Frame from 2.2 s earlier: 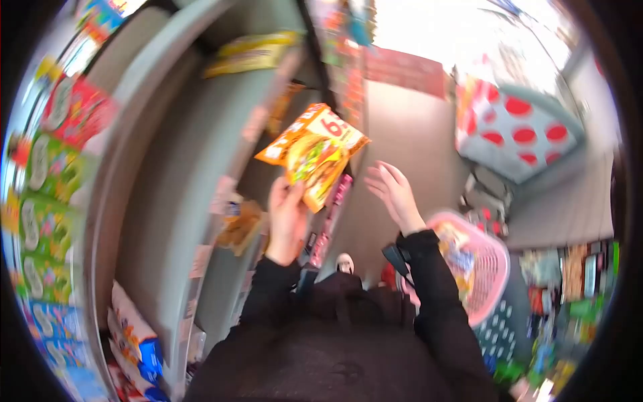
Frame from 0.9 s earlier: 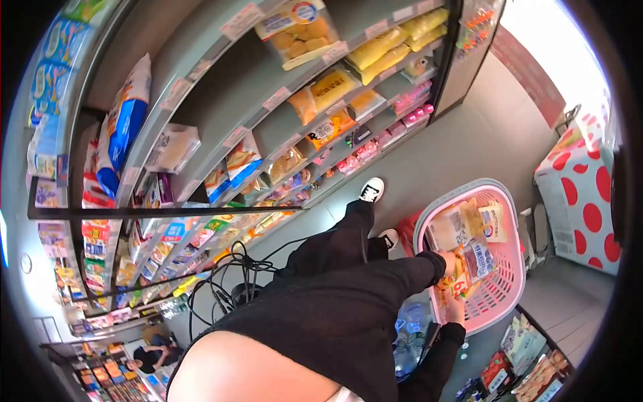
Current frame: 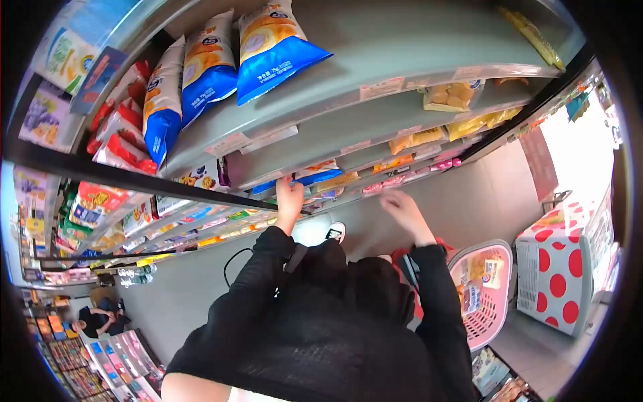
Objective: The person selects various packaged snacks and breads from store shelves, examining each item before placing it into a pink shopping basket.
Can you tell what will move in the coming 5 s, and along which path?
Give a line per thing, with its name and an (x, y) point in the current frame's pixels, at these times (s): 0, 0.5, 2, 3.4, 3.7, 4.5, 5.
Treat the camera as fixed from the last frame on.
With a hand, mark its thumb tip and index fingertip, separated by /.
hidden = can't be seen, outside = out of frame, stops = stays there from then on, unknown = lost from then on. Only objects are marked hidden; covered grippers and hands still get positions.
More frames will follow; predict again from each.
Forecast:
blue and white bread packet: (318, 173) (318, 178) (467, 277) (457, 277) stops
small yellow cake packet: (417, 139) (417, 139) (417, 139) (401, 147) (414, 155) (490, 291) (476, 276)
left hand: (299, 183)/(294, 171) (300, 174)/(299, 167) (468, 280)/(467, 273) (375, 144)/(378, 145) (386, 146)/(390, 150) (498, 282)/(495, 278) (483, 271)/(484, 257)
right hand: (384, 205)/(383, 194) (335, 168)/(336, 168) (462, 297)/(463, 297) (427, 137)/(434, 132) (442, 170)/(449, 159) (485, 314)/(485, 308) (470, 303)/(468, 300)

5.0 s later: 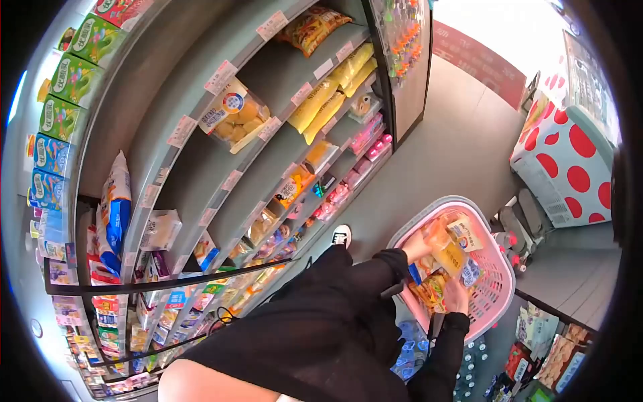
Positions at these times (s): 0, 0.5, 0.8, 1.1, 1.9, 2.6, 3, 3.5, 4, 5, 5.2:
large yellow bread bag: (313, 105) (313, 105) (317, 108) (311, 118) (398, 266) (463, 293) (435, 298) (450, 296) stops
clear and teal pastry packet: (239, 251) hidden hidden hidden hidden hidden hidden hidden (244, 255) (254, 274) (285, 284)
left hand: (434, 246)/(431, 228) (316, 157)/(322, 156) (297, 123)/(304, 124) (287, 134)/(294, 130) (360, 275)/(372, 270) (429, 294)/(433, 290) (329, 260)/(335, 253) (242, 269)/(239, 262) (237, 258)/(236, 249) (238, 272)/(254, 271) (264, 269)/(277, 268)
right hand: (456, 279)/(455, 276) (425, 203)/(440, 188) (339, 155)/(348, 142) (325, 143)/(332, 137) (434, 289)/(426, 272) (462, 316)/(463, 311) (405, 281)/(409, 271) (252, 260)/(253, 249) (241, 258)/(247, 244) (261, 284)/(260, 273) (295, 302)/(294, 287)

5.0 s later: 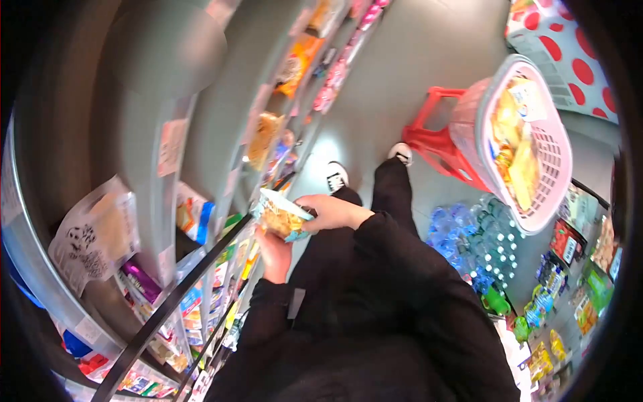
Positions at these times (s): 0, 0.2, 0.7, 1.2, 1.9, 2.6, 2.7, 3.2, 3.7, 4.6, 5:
clear and teal pastry packet: (281, 215) (343, 212) (523, 143) (513, 136) hidden hidden hidden (502, 143) stops
clear and brown bread packet: (264, 140) (264, 140) (264, 140) (264, 140) (264, 140) (258, 153) (261, 157) (428, 143) (534, 152) (532, 144) (532, 144)
left hand: (257, 224)/(275, 210) (311, 203)/(325, 192) (538, 134)/(527, 120) (521, 152)/(517, 137) (238, 167)/(235, 163) (241, 165)/(241, 159) (248, 170)/(245, 164) (413, 179)/(401, 145) (540, 150)/(531, 143) (277, 99)/(268, 99) (278, 80)/(278, 80)
right hand: (305, 227)/(293, 210) (382, 235)/(369, 212) (535, 166)/(537, 152) (524, 167)/(532, 153) (293, 152)/(289, 125) (265, 143)/(269, 125) (277, 157)/(281, 141) (458, 183)/(466, 167) (539, 185)/(542, 180) (390, 102)/(388, 72) (326, 65)/(324, 39)

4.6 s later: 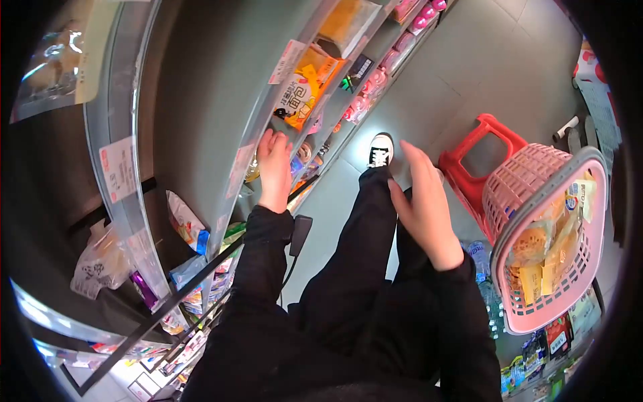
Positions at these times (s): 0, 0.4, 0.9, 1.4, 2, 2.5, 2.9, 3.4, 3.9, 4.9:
orange toast packet with round white label: (304, 88) (311, 90) (295, 112) (318, 164) (551, 265) (565, 237) (564, 227) stops
clear toast packet with blue and white top: (348, 24) (348, 24) (348, 24) (348, 24) (348, 24) (348, 24) (348, 24) (353, 23) (372, 72) (562, 272)
left hand: (279, 136)/(274, 128) (282, 113)/(285, 109) (273, 127)/(267, 118) (286, 180)/(292, 163) (570, 278)/(573, 258) (555, 240)/(572, 211) (407, 146)/(416, 130) (335, 39)/(334, 50) (346, 92)/(342, 93) (565, 304)/(578, 287)
right hand: (401, 185)/(408, 147) (337, 106)/(338, 69) (315, 91)/(321, 64) (353, 175)/(367, 164) (557, 312)/(566, 295) (551, 296)/(566, 284) (554, 288)/(578, 277) (407, 136)/(418, 101) (422, 116)/(430, 104) (553, 318)/(561, 306)

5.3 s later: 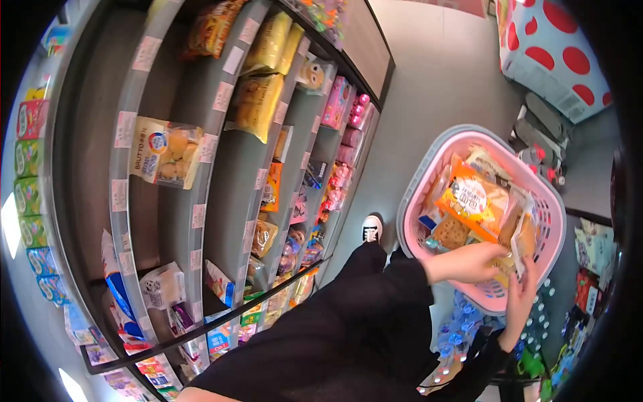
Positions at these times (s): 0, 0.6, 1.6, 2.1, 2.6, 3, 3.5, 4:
white bun packet with cartoon eyes: (314, 74) (314, 74) (335, 130) (477, 234) (504, 277) (492, 279) (484, 285) (484, 285)
left hand: (494, 270)/(504, 251) (312, 100)/(311, 100) (318, 144)/(327, 138) (444, 232)/(455, 226) (478, 269)/(484, 266) (459, 272)/(464, 265) (426, 304)/(435, 298) (375, 340)/(390, 331)
right hand: (514, 275)/(524, 258) (354, 199)/(353, 178) (368, 174)/(391, 140) (466, 266)/(484, 241) (500, 295)/(511, 288) (493, 299)/(510, 286) (526, 323)/(556, 306) (514, 335)/(541, 318)

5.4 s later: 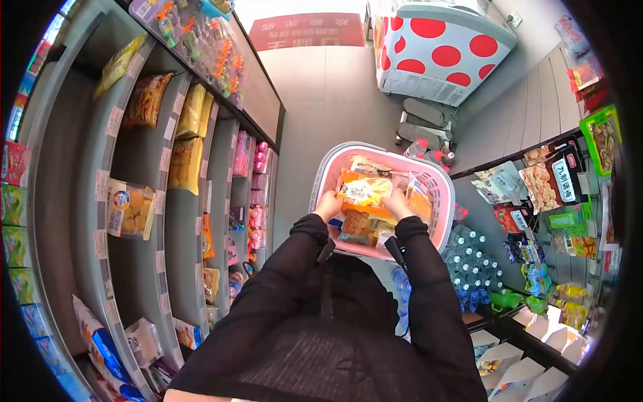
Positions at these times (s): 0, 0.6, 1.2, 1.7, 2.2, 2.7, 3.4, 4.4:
orange toast packet with round white label: (366, 193) (355, 216) (255, 310) (238, 355) (245, 332) (254, 281) (218, 239) (212, 236)
left hand: (340, 197)/(340, 199) (323, 232)/(322, 231) (242, 331)/(241, 309) (226, 364)/(227, 351) (241, 343)/(242, 333) (249, 292)/(250, 285) (215, 254)/(210, 249) (213, 258)/(208, 255)
right hand: (381, 198)/(387, 191) (387, 228)/(384, 204) (286, 305)/(269, 272) (254, 358)/(245, 337) (256, 327)/(252, 315) (268, 269)/(268, 261) (233, 233)/(227, 225) (229, 241)/(218, 228)

